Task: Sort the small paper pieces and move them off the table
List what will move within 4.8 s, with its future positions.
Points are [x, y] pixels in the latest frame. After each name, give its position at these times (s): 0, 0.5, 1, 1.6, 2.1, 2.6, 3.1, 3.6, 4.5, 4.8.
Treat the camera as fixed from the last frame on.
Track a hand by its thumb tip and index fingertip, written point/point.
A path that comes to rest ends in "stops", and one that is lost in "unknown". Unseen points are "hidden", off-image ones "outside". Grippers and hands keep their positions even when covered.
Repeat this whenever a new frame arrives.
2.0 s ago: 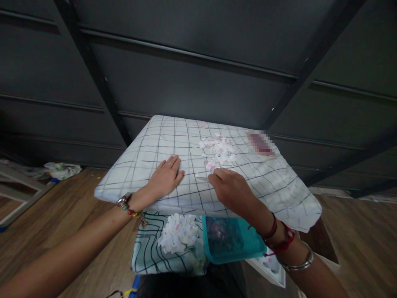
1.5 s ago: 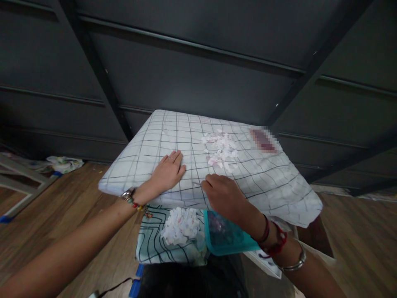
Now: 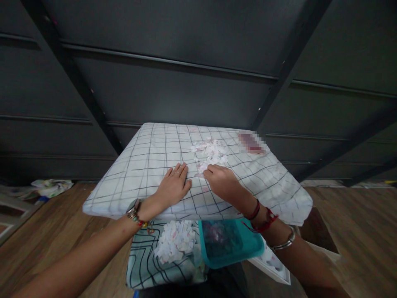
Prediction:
small white and pink paper scrap: [202, 170] [200, 170] [201, 175] [227, 188] [234, 186] [229, 198] [227, 190] [229, 192] [235, 183] [240, 181]
right hand: [210, 176]/[209, 179] [207, 178]/[207, 180] [208, 182]/[209, 186] [236, 191]/[235, 195] [242, 188]/[243, 192] [243, 201]/[239, 206] [244, 199]/[238, 204] [242, 201]/[236, 205] [244, 188]/[243, 194] [251, 182]/[251, 187]

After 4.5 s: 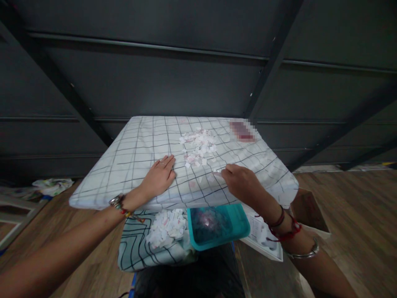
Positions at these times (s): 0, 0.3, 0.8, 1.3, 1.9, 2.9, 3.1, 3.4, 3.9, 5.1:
small white and pink paper scrap: [218, 171] [224, 169] [222, 178] [221, 181] [217, 193] [215, 171] [207, 172] [216, 167] [217, 171] hidden
right hand: [226, 176]/[227, 181] [233, 169]/[235, 175] [236, 179]/[234, 184] [232, 182]/[232, 187] [228, 192]/[227, 199] [222, 170]/[224, 176] [218, 172]/[218, 178] [226, 168]/[223, 173] [224, 173]/[225, 178] [204, 192]/[204, 194]

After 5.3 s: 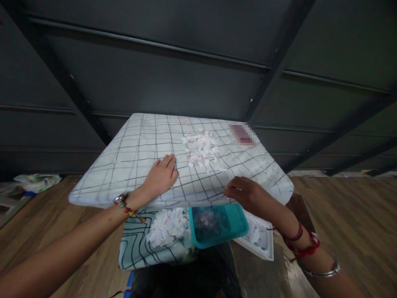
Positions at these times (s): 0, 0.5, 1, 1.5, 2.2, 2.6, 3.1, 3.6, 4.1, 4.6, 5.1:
small white and pink paper scrap: hidden [207, 173] [211, 169] [211, 176] [205, 178] [198, 176] [194, 184] [175, 181] [190, 169] [190, 170] [185, 174]
right hand: [229, 191]/[227, 194] [216, 173]/[216, 178] [218, 168]/[220, 172] [218, 176]/[221, 181] [217, 177]/[216, 183] [207, 177]/[206, 182] [200, 185]/[200, 189] [180, 182]/[185, 188] [195, 168]/[199, 173] [193, 167]/[197, 171] [190, 175]/[196, 179]

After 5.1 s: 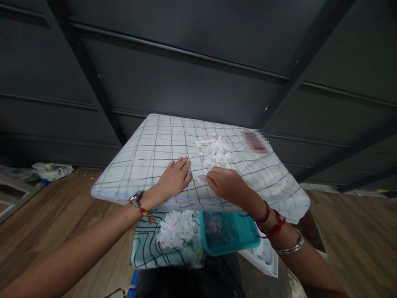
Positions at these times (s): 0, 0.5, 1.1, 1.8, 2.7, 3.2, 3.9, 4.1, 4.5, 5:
small white and pink paper scrap: [202, 178] [203, 183] [225, 170] [217, 173] [223, 167] [232, 171] [230, 179] [227, 185] [214, 193] [206, 185]
left hand: [191, 174]/[191, 162] [188, 171]/[190, 161] [189, 170]/[189, 159] [193, 164]/[193, 155] [191, 160]/[191, 152] [190, 160]/[190, 152] [190, 159]/[191, 154] stops
right hand: [207, 179]/[212, 184] [209, 185]/[213, 191] [230, 171]/[231, 176] [223, 173]/[225, 178] [231, 168]/[232, 173] [240, 171]/[242, 177] [239, 180]/[242, 187] [237, 185]/[241, 191] [222, 191]/[226, 197] [215, 184]/[217, 189]

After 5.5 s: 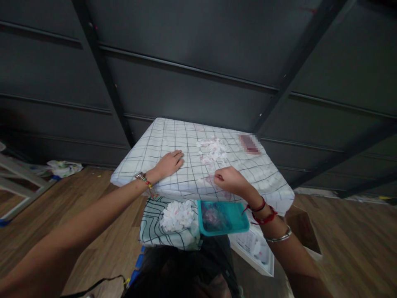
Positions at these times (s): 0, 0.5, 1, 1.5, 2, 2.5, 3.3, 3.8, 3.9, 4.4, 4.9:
small white and pink paper scrap: [210, 180] [196, 182] [204, 177] [211, 165] [216, 170] [216, 174] [213, 171] [212, 173] [211, 174] [206, 175] [216, 175]
left hand: [184, 161]/[185, 155] [183, 161]/[185, 156] [183, 161]/[186, 157] [194, 162]/[194, 156] stops
right hand: [220, 177]/[222, 183] [201, 178]/[205, 183] [209, 175]/[212, 180] [220, 167]/[218, 168] [226, 173]/[224, 176] [225, 176]/[224, 180] [221, 169]/[217, 170] [221, 171]/[217, 173] [220, 171]/[216, 173] [212, 173]/[210, 176] [222, 172]/[220, 174]

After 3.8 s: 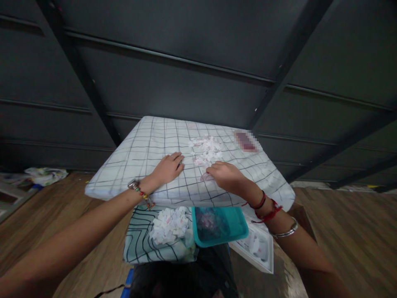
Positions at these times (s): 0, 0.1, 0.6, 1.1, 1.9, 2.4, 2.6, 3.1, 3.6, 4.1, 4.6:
small white and pink paper scrap: [205, 176] [204, 177] [198, 179] [210, 179] [219, 169] [209, 173] [201, 179] [195, 187] [186, 197] [207, 162] [205, 165]
right hand: [215, 174]/[211, 176] [214, 174]/[210, 176] [206, 176]/[203, 179] [217, 175]/[215, 177] [222, 170]/[224, 173] [212, 172]/[213, 175] [205, 179]/[207, 182] [202, 182]/[204, 186] [194, 196]/[195, 199] [213, 162]/[211, 163] [214, 165]/[212, 167]

